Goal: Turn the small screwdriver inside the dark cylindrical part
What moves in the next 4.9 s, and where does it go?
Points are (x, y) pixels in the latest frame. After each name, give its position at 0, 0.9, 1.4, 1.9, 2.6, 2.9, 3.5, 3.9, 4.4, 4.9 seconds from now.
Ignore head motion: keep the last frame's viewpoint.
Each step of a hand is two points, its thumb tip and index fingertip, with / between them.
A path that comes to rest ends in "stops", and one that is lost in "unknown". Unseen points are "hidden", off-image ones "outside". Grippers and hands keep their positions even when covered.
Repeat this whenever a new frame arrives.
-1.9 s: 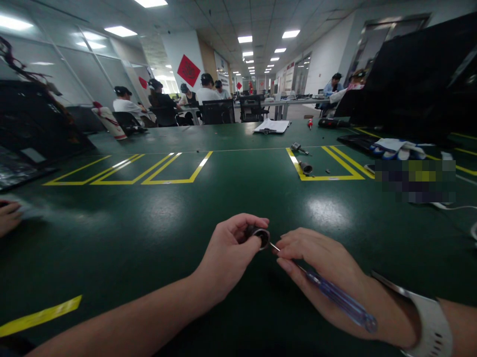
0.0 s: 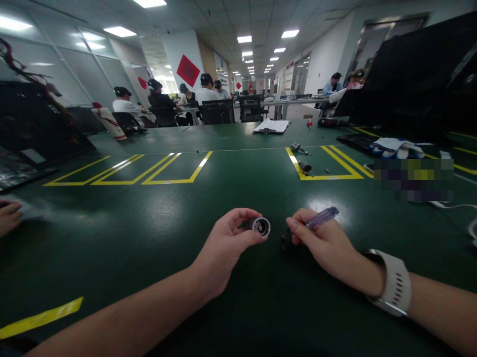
dark cylindrical metal part: (260, 227) (266, 237) (264, 240) (259, 225) (260, 224) (264, 235) (270, 243) (268, 245) (253, 220) (232, 170)
small screwdriver with clear purple handle: (312, 224) (325, 281) (327, 286) (313, 220) (345, 240) (333, 276) (329, 292) (330, 298) (332, 269) (279, 179)
left hand: (267, 233)/(262, 218) (270, 240)/(270, 227) (268, 238)/(270, 230) (267, 234)/(260, 215) (264, 230)/(265, 214) (269, 238)/(268, 224) (269, 241)/(278, 232) (266, 241)/(278, 234) (257, 216)/(261, 208) (240, 178)/(236, 168)
right hand: (288, 220)/(294, 238) (286, 258)/(280, 262) (289, 262)/(281, 267) (291, 214)/(295, 232) (309, 228)/(301, 242) (292, 255)/(286, 262) (287, 263)/(281, 270) (286, 268)/(284, 276) (289, 246)/(288, 257) (268, 173)/(263, 180)

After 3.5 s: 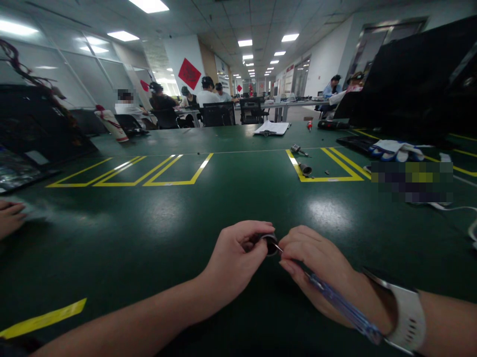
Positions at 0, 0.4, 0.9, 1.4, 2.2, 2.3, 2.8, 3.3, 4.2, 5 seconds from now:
dark cylindrical metal part: (270, 244) (268, 246) (254, 221) (233, 172) (244, 192) (244, 192) (239, 187) stops
small screwdriver with clear purple handle: (328, 293) (329, 298) (330, 269) (279, 181) (267, 195) (267, 196) (259, 187) (257, 188) stops
left hand: (269, 242)/(278, 233) (266, 242)/(278, 235) (257, 217)/(261, 210) (241, 180)/(237, 170) (247, 194)/(246, 193) (248, 193)/(246, 194) (248, 188)/(243, 190) stops
right hand: (287, 264)/(281, 271) (286, 268)/(283, 276) (289, 247)/(288, 258) (268, 175)/(263, 182) (257, 194)/(251, 197) (256, 194)/(250, 198) (261, 187)/(253, 189) stops

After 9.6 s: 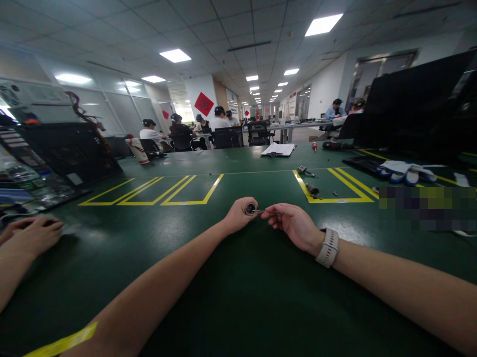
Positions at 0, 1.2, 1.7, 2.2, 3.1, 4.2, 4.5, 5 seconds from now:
small screwdriver with clear purple handle: (268, 211) (279, 213) (275, 218) (277, 218) (269, 212) stops
right hand: (275, 207)/(267, 211) (270, 211)/(268, 215) (263, 218)/(260, 222) (266, 215)/(263, 222) (272, 209)/(269, 215) (271, 210)/(269, 216) (270, 210)/(269, 218) (273, 208)/(271, 215)

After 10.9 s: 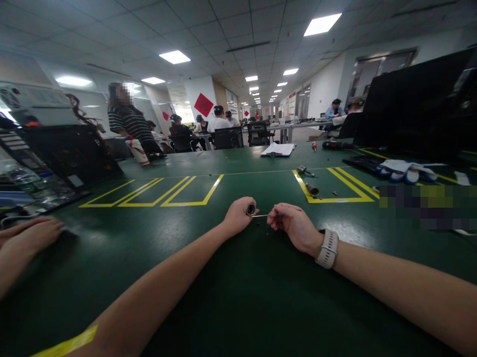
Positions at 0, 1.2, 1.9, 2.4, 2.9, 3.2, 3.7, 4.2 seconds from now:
right hand: (274, 207)/(273, 216) (268, 214)/(262, 216) (267, 215)/(262, 218) (268, 214)/(264, 216) (269, 214)/(264, 217) (268, 216)/(263, 219) (270, 214)/(266, 217) (271, 212)/(268, 214)

